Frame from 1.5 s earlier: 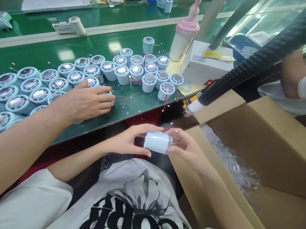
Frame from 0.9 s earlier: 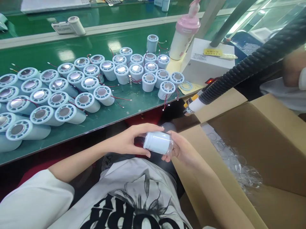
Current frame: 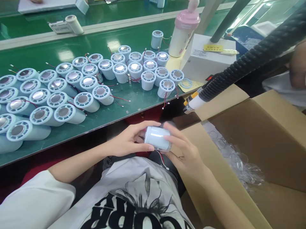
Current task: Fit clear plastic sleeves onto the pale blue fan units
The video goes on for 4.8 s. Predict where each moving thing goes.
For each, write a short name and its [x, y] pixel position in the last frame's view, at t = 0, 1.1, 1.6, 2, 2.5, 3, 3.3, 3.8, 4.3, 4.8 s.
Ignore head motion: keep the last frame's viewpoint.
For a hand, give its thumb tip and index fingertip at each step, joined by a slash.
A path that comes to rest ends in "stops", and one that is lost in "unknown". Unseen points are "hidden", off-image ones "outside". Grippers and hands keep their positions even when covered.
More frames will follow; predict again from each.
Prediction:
pale blue fan unit: [157, 138] hidden [115, 32] stops
clear plastic sleeve: [159, 139] hidden [116, 35] stops
pale blue fan unit: [103, 95] [103, 95] [103, 95] [102, 97] [141, 138] [153, 136] [154, 132] [155, 140] [155, 143] [157, 144]
clear plastic sleeve: hidden hidden hidden hidden [160, 131] [155, 137] [156, 133] [159, 140] [158, 143] [160, 144]
right hand: [165, 150]/[164, 137] [254, 160]/[256, 160] unknown

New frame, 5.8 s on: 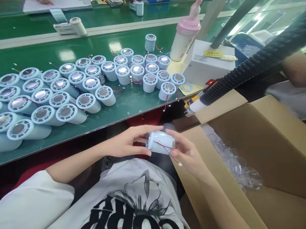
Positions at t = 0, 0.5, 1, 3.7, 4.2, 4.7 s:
pale blue fan unit: [160, 142] [162, 143] [163, 143] [149, 137] [146, 136] [144, 146]
left hand: [151, 155]/[164, 127] [154, 160]/[164, 128] [158, 158]/[164, 131] [150, 133]/[152, 132] [145, 132]/[149, 132] [145, 135]/[149, 138]
right hand: [170, 150]/[165, 131] [171, 132]/[159, 145] [171, 131]/[158, 153] [274, 174]/[275, 175] unknown

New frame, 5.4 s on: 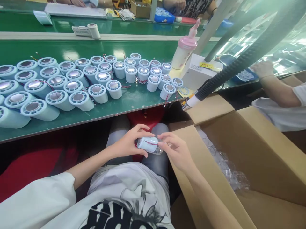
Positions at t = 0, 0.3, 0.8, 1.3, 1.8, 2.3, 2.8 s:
pale blue fan unit: [148, 144] [150, 142] [153, 146] [152, 149] [150, 150] [152, 151] [153, 148]
clear plastic sleeve: [152, 145] [152, 142] [155, 147] [155, 149] [153, 150] [154, 151] [155, 148]
left hand: [149, 158]/[155, 137] [150, 150]/[154, 133] [151, 159]/[159, 133] [149, 164]/[160, 136] [146, 166]/[158, 137] [145, 166]/[159, 137] [147, 160]/[158, 136]
right hand: [159, 142]/[160, 150] [157, 152]/[156, 142] [159, 159]/[162, 144] [160, 163]/[162, 143] [162, 152]/[159, 142] [164, 140]/[155, 147] [163, 137]/[152, 153]

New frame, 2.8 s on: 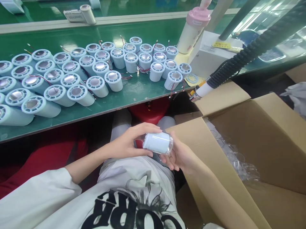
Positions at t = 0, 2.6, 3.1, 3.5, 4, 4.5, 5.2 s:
pale blue fan unit: [156, 142] [148, 26] stops
clear plastic sleeve: [159, 143] [144, 30] stops
pale blue fan unit: [114, 81] [141, 109] [164, 125] [168, 123] [170, 131] [172, 133] [171, 135]
clear plastic sleeve: hidden [180, 132] [171, 126] [173, 123] [176, 131] [176, 133] [175, 136]
left hand: [151, 156]/[162, 131] [146, 97]/[145, 102] [168, 138]/[168, 117] [169, 133]/[169, 115] [164, 147]/[177, 118] [163, 149]/[178, 120] [162, 151]/[179, 121]
right hand: [168, 131]/[155, 148] [184, 138]/[179, 124] [174, 129]/[173, 134] [175, 135]/[174, 124] [177, 145]/[179, 125] [182, 134]/[178, 127] [178, 123]/[166, 139]

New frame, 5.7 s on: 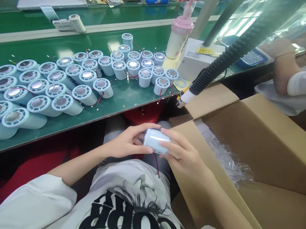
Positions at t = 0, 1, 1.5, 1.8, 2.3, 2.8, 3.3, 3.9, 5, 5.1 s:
pale blue fan unit: [157, 141] [141, 72] [134, 39] stops
clear plastic sleeve: [159, 142] [146, 73] [140, 37] stops
pale blue fan unit: [103, 88] [103, 88] [103, 88] [99, 88] [149, 137] [156, 137] [158, 137] [159, 143] stops
clear plastic sleeve: hidden hidden hidden hidden [166, 124] [160, 138] [160, 139] [163, 143] stops

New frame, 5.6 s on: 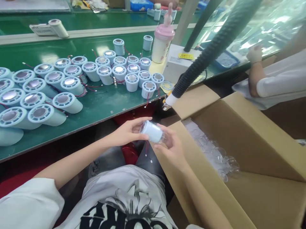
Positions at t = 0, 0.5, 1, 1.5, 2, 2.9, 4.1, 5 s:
pale blue fan unit: [152, 132] [158, 117] [153, 129] [152, 131] [156, 136] [149, 132] [157, 118] [150, 118]
clear plastic sleeve: [153, 132] [160, 119] [167, 132] [168, 135] [158, 137] [161, 135] [159, 119] [152, 119]
left hand: [150, 138]/[153, 119] [159, 116]/[157, 109] [152, 133]/[160, 124] [148, 137]/[158, 144] [150, 150]/[159, 124] [143, 141]/[149, 123] [154, 123]/[158, 111] [147, 124]/[150, 111]
right hand: [154, 146]/[160, 129] [160, 127]/[165, 115] [170, 136]/[170, 123] [171, 139]/[170, 126] [164, 139]/[158, 128] [162, 142]/[165, 127] [161, 127]/[162, 127] [156, 127]/[156, 125]

